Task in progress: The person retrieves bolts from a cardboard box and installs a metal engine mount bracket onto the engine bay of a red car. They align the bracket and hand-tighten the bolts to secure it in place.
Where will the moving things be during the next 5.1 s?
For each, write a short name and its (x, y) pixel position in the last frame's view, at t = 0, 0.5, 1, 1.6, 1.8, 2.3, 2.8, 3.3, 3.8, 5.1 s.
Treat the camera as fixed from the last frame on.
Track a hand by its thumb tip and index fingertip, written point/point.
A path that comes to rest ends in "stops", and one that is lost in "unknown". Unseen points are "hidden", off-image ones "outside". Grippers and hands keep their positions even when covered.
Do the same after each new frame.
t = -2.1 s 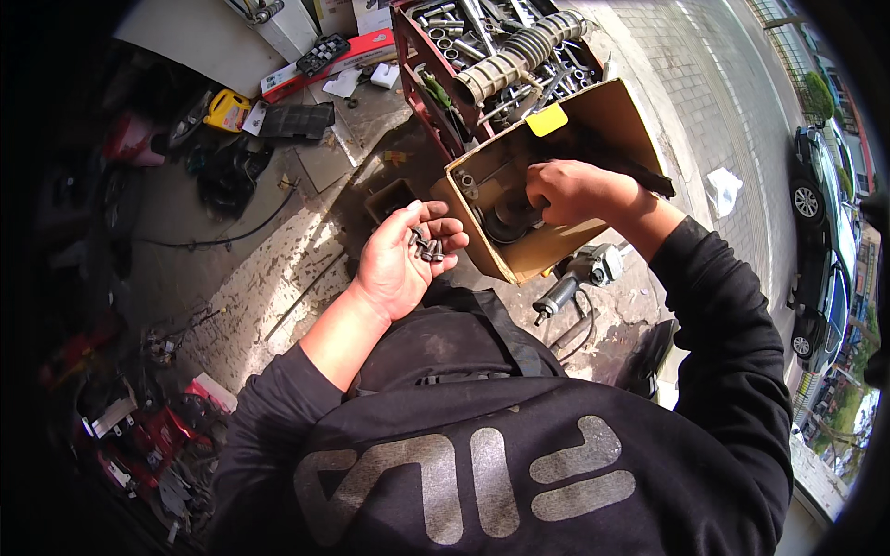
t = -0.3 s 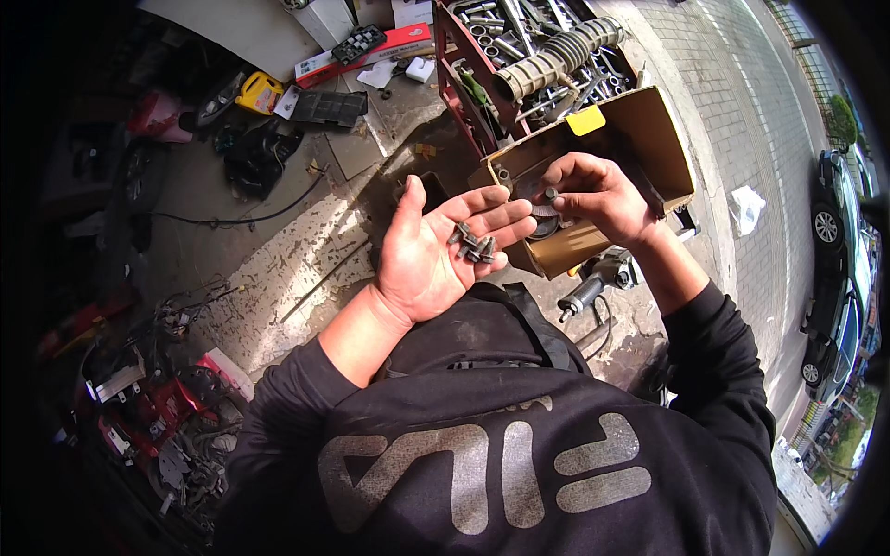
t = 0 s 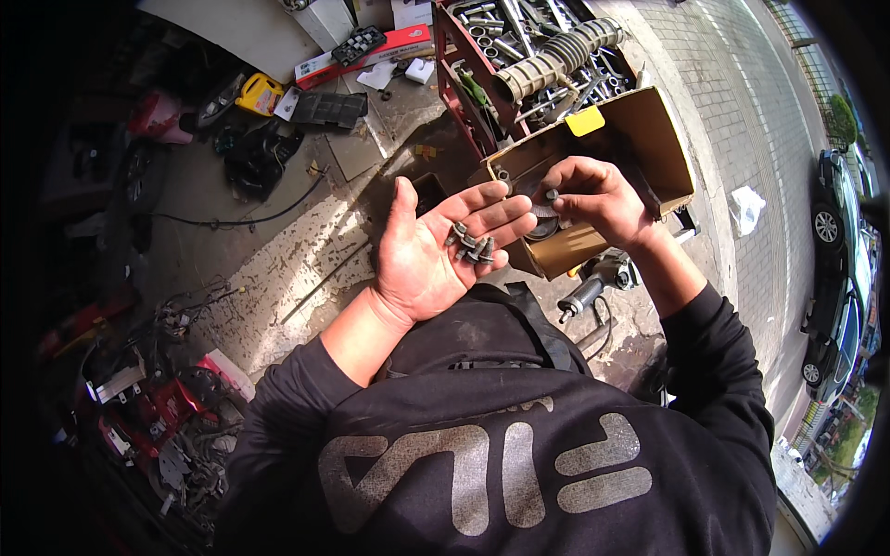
handful of metal bolts: (471, 245) (468, 242) (453, 249) (463, 242) (469, 239) (473, 239) (483, 239) (484, 241) stops
long black plastic guide strip: (644, 188) (644, 188) (673, 167) (675, 188) (671, 183) (707, 173) (696, 137) (671, 137) (567, 173) (551, 174)
left hand: (393, 173)/(502, 186) (398, 171)/(499, 184) (448, 202)/(474, 212) (464, 200)/(475, 211) (472, 196)/(476, 209) (476, 198)/(479, 211) (499, 201)/(496, 206) (498, 203)/(497, 208) stops
right hand: (555, 202)/(547, 187) (562, 180)/(549, 161) (603, 197)/(596, 179) (571, 177)/(587, 165) (566, 165)/(579, 161) (611, 167)/(601, 138) (622, 160)/(616, 148) (583, 155)/(572, 143) (546, 187)/(532, 176) (541, 191)/(531, 186)

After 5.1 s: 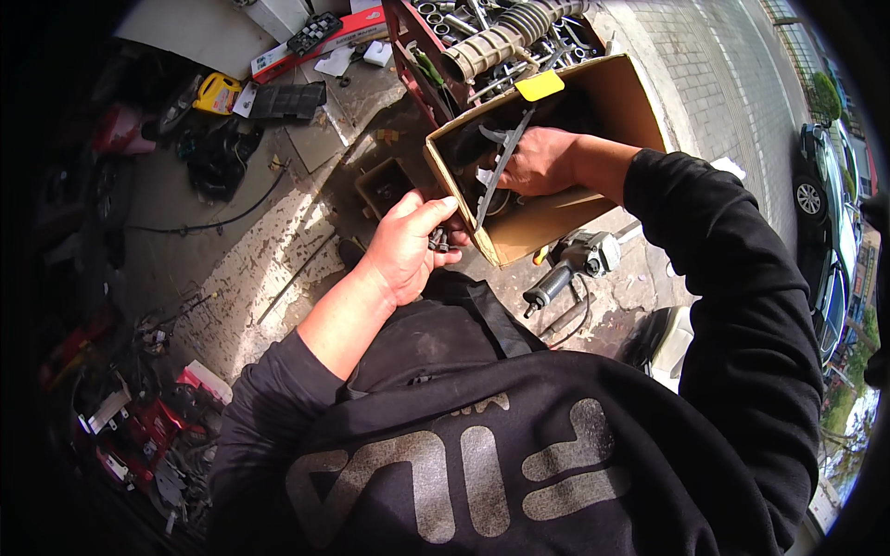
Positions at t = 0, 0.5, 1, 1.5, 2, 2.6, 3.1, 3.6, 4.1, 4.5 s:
handful of metal bolts: (441, 240) (438, 241) (441, 241) (441, 244) (443, 244) (428, 243) (409, 245) (405, 246) (402, 254) (396, 258)
long black plastic guide strip: (503, 160) (514, 126) (509, 82) (483, 134) (474, 135) stops
round metal tensioner pulley: (495, 195) (498, 154) (501, 105) (498, 139) (496, 175) stops
left hand: (448, 198)/(452, 203) (451, 197)/(452, 201) (461, 201)/(457, 202) (457, 202)/(463, 208) (458, 200)/(464, 206) (408, 182)/(454, 209) (360, 180)/(435, 202) (346, 179)/(438, 194) (339, 186)/(431, 198) (320, 189)/(422, 195)
right hand: (500, 175)/(490, 170) (505, 150)/(499, 144) (538, 124)/(529, 114) (508, 170)/(484, 161) (570, 183)/(555, 182) (547, 181)/(549, 182) (550, 174)/(556, 169) (467, 245)/(455, 226) (451, 254)/(433, 238) (446, 261)/(440, 245)

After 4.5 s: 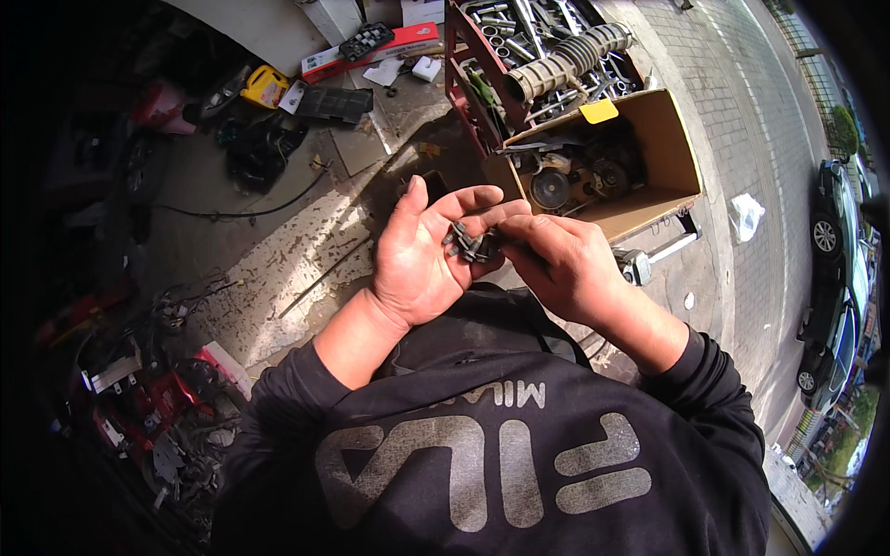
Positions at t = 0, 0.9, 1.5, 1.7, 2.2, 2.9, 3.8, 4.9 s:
handful of metal bolts: (470, 243) (444, 244) (453, 253) (446, 250) (475, 237) stops
dark metal engine part: (609, 177) (609, 177) (600, 171) (598, 170) (627, 157) (529, 208) (561, 199) (523, 213)
left hand: (410, 172)/(498, 191) (407, 188)/(467, 197) (427, 204)/(473, 214) (421, 203)/(466, 211) (448, 179)/(499, 200) (434, 169)/(500, 192) (435, 167)/(501, 190) (432, 171)/(493, 190)
right hand: (512, 253)/(511, 237) (570, 240)/(578, 227) (598, 189)/(598, 179) (606, 189)/(609, 175) (623, 177)/(641, 160) (542, 222)/(546, 207) (585, 198)/(582, 185) (552, 222)/(554, 214)

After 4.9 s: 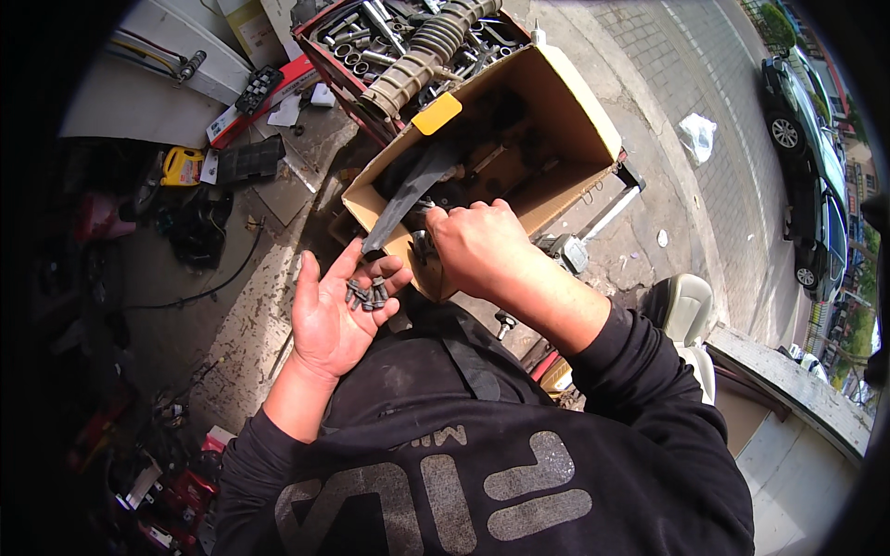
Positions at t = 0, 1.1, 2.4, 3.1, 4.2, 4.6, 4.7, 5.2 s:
dark metal engine part: (424, 239) (422, 243) (444, 247) stops
right hand: (451, 244)/(454, 233) (447, 245)/(447, 226) (482, 222)/(481, 208) (475, 222)/(474, 204) (476, 208)/(476, 191) (477, 215)/(477, 195) (482, 228)/(479, 204) (476, 261)/(473, 247)

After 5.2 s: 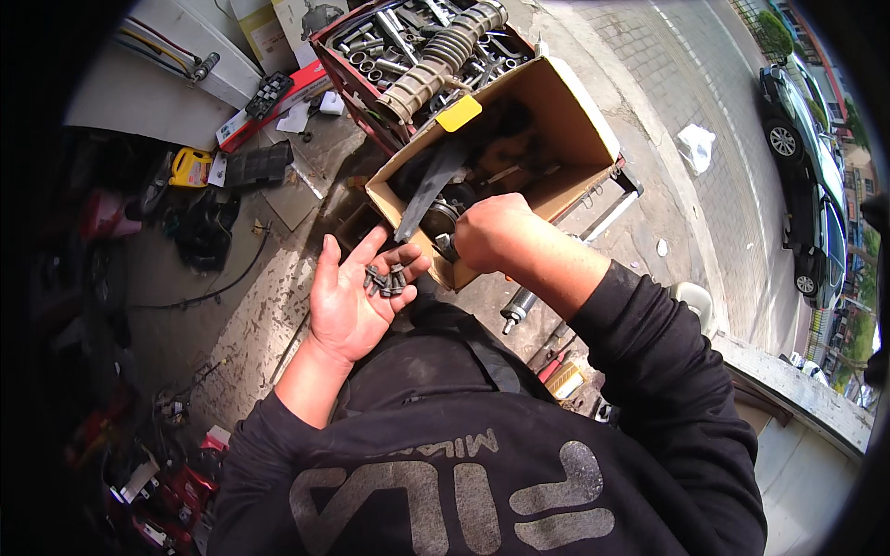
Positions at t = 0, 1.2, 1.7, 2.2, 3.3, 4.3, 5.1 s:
handful of metal bolts: (385, 281) (391, 275) (388, 272) (369, 290) hidden hidden hidden
left hand: (324, 233)/(392, 228) (332, 229)/(392, 222) (332, 226)/(392, 221) (326, 236)/(396, 235) (489, 209)/(491, 200) (478, 157)/(483, 153) (473, 173)/(476, 167)
right hand: (484, 258)/(481, 246) (521, 202)/(521, 197) (559, 231)/(545, 215) (547, 213)/(543, 209) (536, 212)/(536, 208) stops

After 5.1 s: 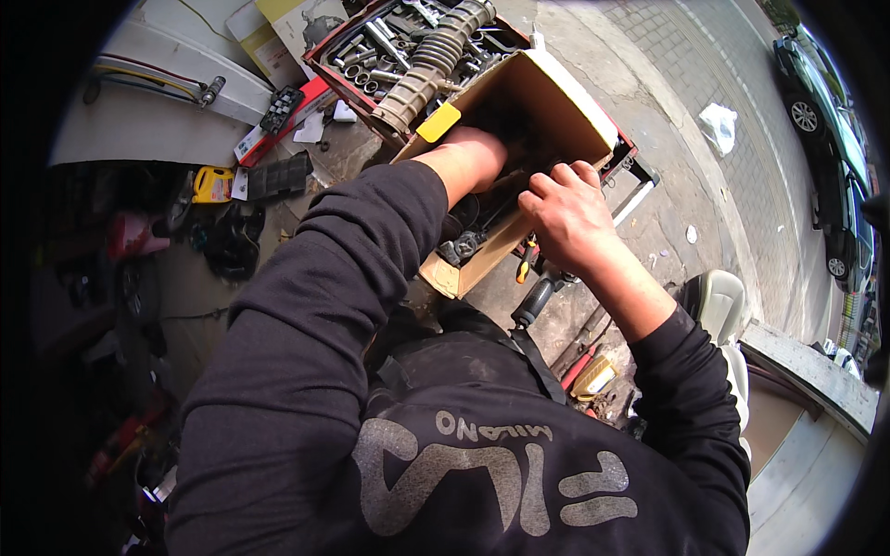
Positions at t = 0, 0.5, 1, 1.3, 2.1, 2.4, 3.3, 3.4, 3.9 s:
left hand: (478, 176)/(481, 168) (487, 203)/(494, 197) (486, 208)/(491, 199) (506, 188)/(510, 177) (509, 195)/(507, 186) (519, 139)/(519, 147) (518, 130)/(523, 147) (515, 177)/(515, 168) (505, 202)/(509, 193)

